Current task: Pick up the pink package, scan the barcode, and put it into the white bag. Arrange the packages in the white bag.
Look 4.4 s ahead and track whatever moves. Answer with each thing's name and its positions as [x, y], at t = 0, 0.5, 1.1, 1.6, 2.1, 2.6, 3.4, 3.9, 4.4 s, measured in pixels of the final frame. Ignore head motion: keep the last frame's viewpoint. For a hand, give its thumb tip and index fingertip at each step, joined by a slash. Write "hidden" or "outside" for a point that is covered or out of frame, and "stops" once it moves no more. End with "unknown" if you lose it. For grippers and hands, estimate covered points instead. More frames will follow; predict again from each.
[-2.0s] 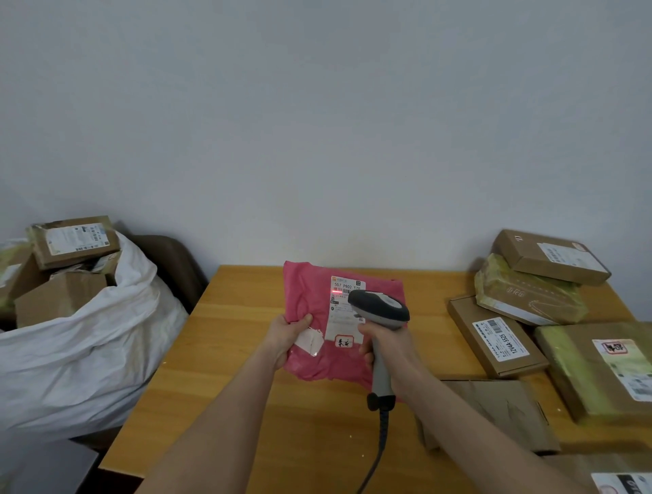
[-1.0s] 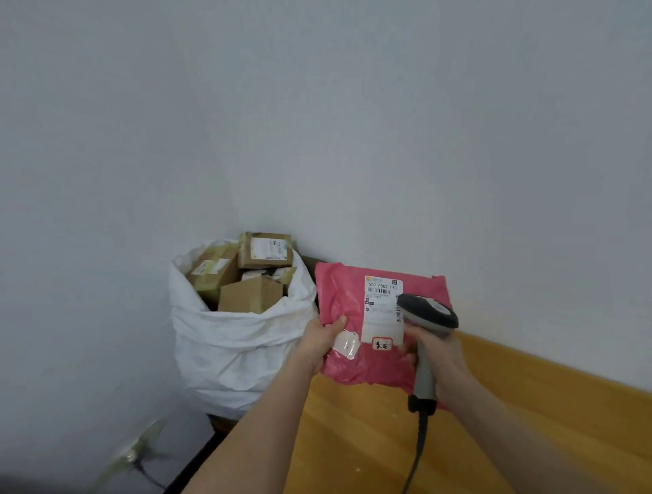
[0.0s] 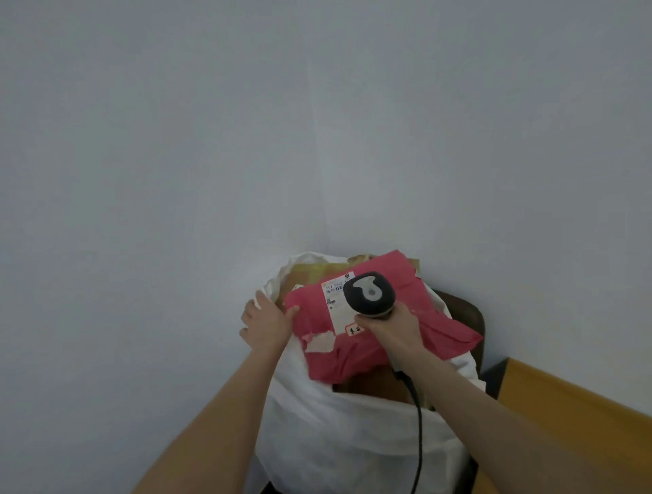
pink plastic mailer package: [372, 321] [348, 306] [338, 319] [346, 313] stops
gray and black barcode scanner: [374, 308] [318, 321] [368, 302] [431, 253] [397, 249] [396, 252] [388, 242] [401, 238] [368, 306]
large white woven bag: [362, 418] [328, 393] [338, 386] [356, 335] [352, 323] [351, 328] [349, 319] [346, 328] [350, 384]
left hand: [298, 306]/[256, 295] [268, 293]/[267, 296] [302, 284]/[306, 282] [358, 241]/[358, 238] [361, 263]/[353, 272] [354, 278]/[355, 282] [315, 254]/[305, 258] [309, 236]/[298, 226] [269, 319]/[260, 324]
right hand: [353, 320]/[368, 314] [305, 328]/[325, 325] [347, 304]/[356, 303] [415, 258]/[421, 261] [382, 254]/[389, 257] [380, 254]/[388, 257] [377, 247]/[382, 248] [385, 244]/[392, 243] [350, 318]/[355, 307]

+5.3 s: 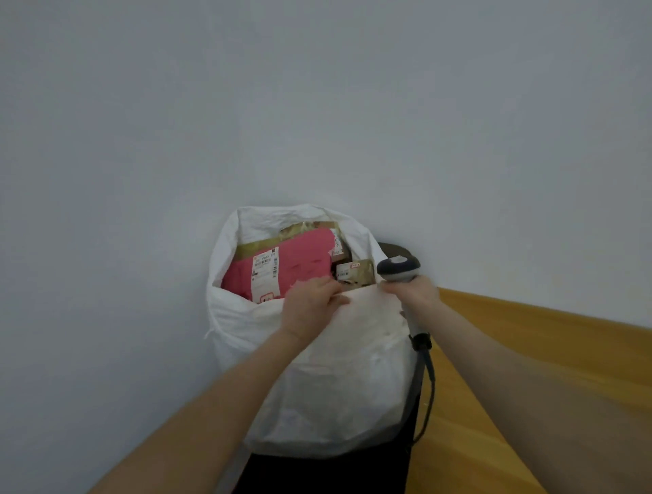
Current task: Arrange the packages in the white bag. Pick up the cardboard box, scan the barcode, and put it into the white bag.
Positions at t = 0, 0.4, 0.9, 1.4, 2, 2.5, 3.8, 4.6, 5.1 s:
gray and black barcode scanner: [403, 282] [400, 286] [411, 225] [392, 244] [402, 208] [383, 224] [407, 217] [394, 220] [419, 239]
large white woven bag: [316, 346] [315, 330] [316, 300] [311, 288] [315, 276] [314, 287] [308, 331] [298, 331] [303, 333]
left hand: [349, 301]/[338, 300] [358, 295]/[355, 302] [344, 211]/[347, 208] [342, 221]/[329, 228] [324, 193]/[325, 191] [282, 224]/[275, 227] [223, 254]/[201, 257] [196, 262]/[203, 264] [221, 247]/[201, 234]
right hand: [380, 286]/[393, 289] [375, 291]/[389, 294] [391, 233]/[402, 235] [384, 256]/[390, 253] [393, 221]/[400, 218] [377, 236]/[384, 230] [393, 222]/[407, 227] [373, 237]/[384, 235] [400, 252]/[409, 253]

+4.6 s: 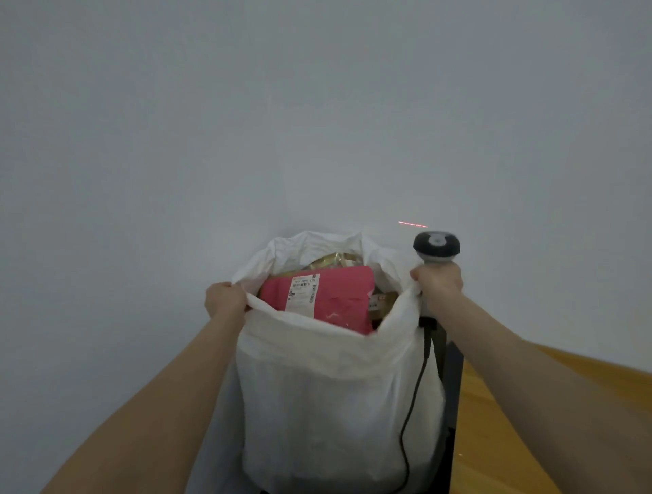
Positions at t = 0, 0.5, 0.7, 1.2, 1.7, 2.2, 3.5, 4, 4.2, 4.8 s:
gray and black barcode scanner: [436, 259] [462, 280] [482, 300] [539, 451] outside hidden outside outside outside outside
large white woven bag: [336, 367] [341, 368] [340, 373] [342, 347] stops
left hand: [239, 289]/[244, 291] [263, 276]/[244, 262] [326, 267]/[316, 253] [482, 328]/[496, 309] outside outside outside outside outside outside
right hand: [415, 274]/[424, 273] [441, 292]/[451, 292] [455, 293]/[461, 306] [504, 417]/[505, 436] outside unknown

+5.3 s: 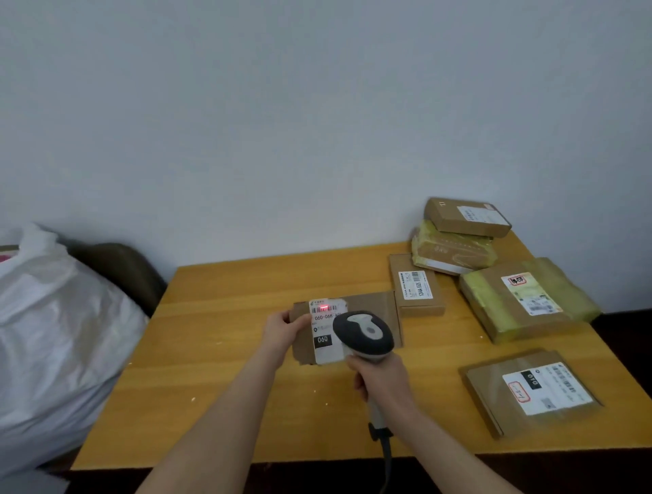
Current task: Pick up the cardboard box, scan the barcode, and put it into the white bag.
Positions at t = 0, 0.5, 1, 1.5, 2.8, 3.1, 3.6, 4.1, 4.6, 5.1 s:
gray and black barcode scanner: [367, 350] [330, 355] [275, 338] [79, 261] [57, 237] [76, 271] [186, 331] [387, 387] [447, 312] [421, 285]
large white woven bag: [56, 346] [56, 346] [56, 346] [56, 346] [16, 339] [113, 330] stops
cardboard box with 060 label: [346, 326] [316, 328] [267, 316] [68, 260] outside stops
cardboard box with 12V4A label: [416, 284] [416, 284] [416, 284] [416, 284] [416, 284] [416, 284] [416, 284] [416, 284] [416, 284] [398, 276]
left hand: [311, 317]/[306, 315] [277, 320]/[273, 319] [225, 315]/[223, 316] [21, 265]/[21, 265] outside [30, 216]/[40, 209] [173, 281]/[185, 270] [339, 331]/[347, 315] [393, 299]/[393, 291] [381, 285]/[375, 287]
right hand: [345, 363]/[349, 371] [311, 374]/[314, 378] [250, 355]/[254, 356] [59, 275]/[62, 277] [38, 246]/[47, 249] [60, 263]/[60, 274] [170, 325]/[172, 331] [364, 377]/[364, 384] [429, 311]/[432, 314] [407, 287]/[414, 284]

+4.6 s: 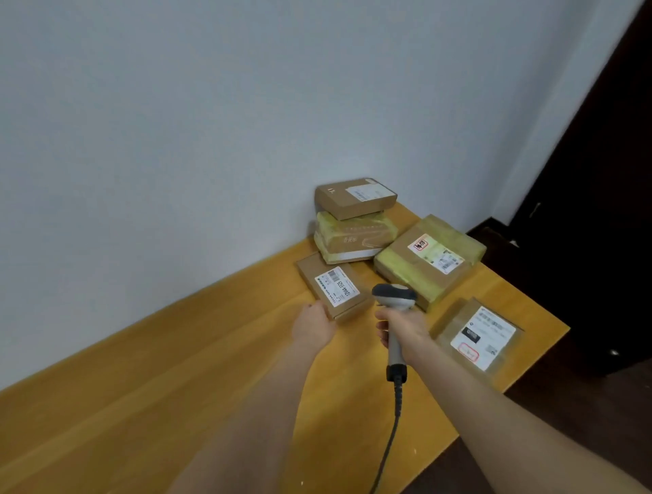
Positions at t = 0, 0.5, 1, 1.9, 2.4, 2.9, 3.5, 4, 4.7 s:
gray and black barcode scanner: [394, 312] [349, 287] [326, 288] [309, 304] [300, 311] [271, 473] outside outside outside
cardboard box with 12V4A label: [334, 286] [316, 284] [297, 279] [272, 329] [257, 325] [213, 391] outside outside outside
left hand: [330, 319]/[325, 308] [305, 302]/[297, 306] [297, 302]/[287, 305] [233, 340]/[232, 349] [219, 344]/[211, 350] [147, 439]/[139, 429] outside unknown
right hand: [376, 318]/[380, 320] [336, 295]/[341, 289] [313, 297]/[318, 288] [294, 313]/[302, 306] [285, 324]/[292, 315] outside outside outside outside

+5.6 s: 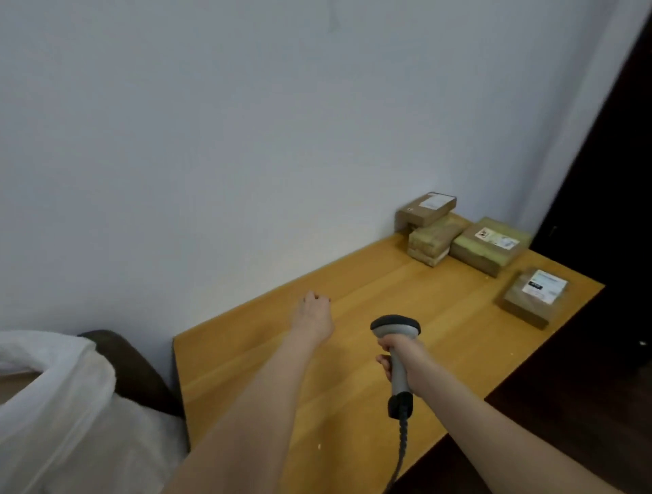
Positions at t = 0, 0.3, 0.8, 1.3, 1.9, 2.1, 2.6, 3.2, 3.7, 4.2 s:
gray and black barcode scanner: [397, 343] [487, 313] [558, 282] [573, 283] [568, 253] [550, 241] [481, 254] [439, 255] [417, 254] [351, 245]
cardboard box with 010 label: [535, 296] [535, 296] [535, 296] [533, 297] [519, 271] [487, 263] [422, 276] [383, 284] [364, 283] [304, 278]
left hand: [329, 315]/[326, 296] [423, 293]/[417, 277] [498, 281]/[489, 271] [529, 285]/[505, 277] [512, 266]/[497, 268] [486, 262]/[472, 263] [419, 280]/[403, 281] [377, 288]/[360, 289] [356, 290]/[341, 290] [293, 283]/[276, 290]
right hand: [378, 346]/[377, 351] [469, 316]/[471, 321] [544, 284]/[546, 288] [554, 286]/[557, 287] [553, 258]/[556, 255] [533, 241]/[535, 246] [471, 261]/[471, 267] [430, 268]/[432, 272] [408, 268]/[408, 271] [340, 256]/[340, 258]

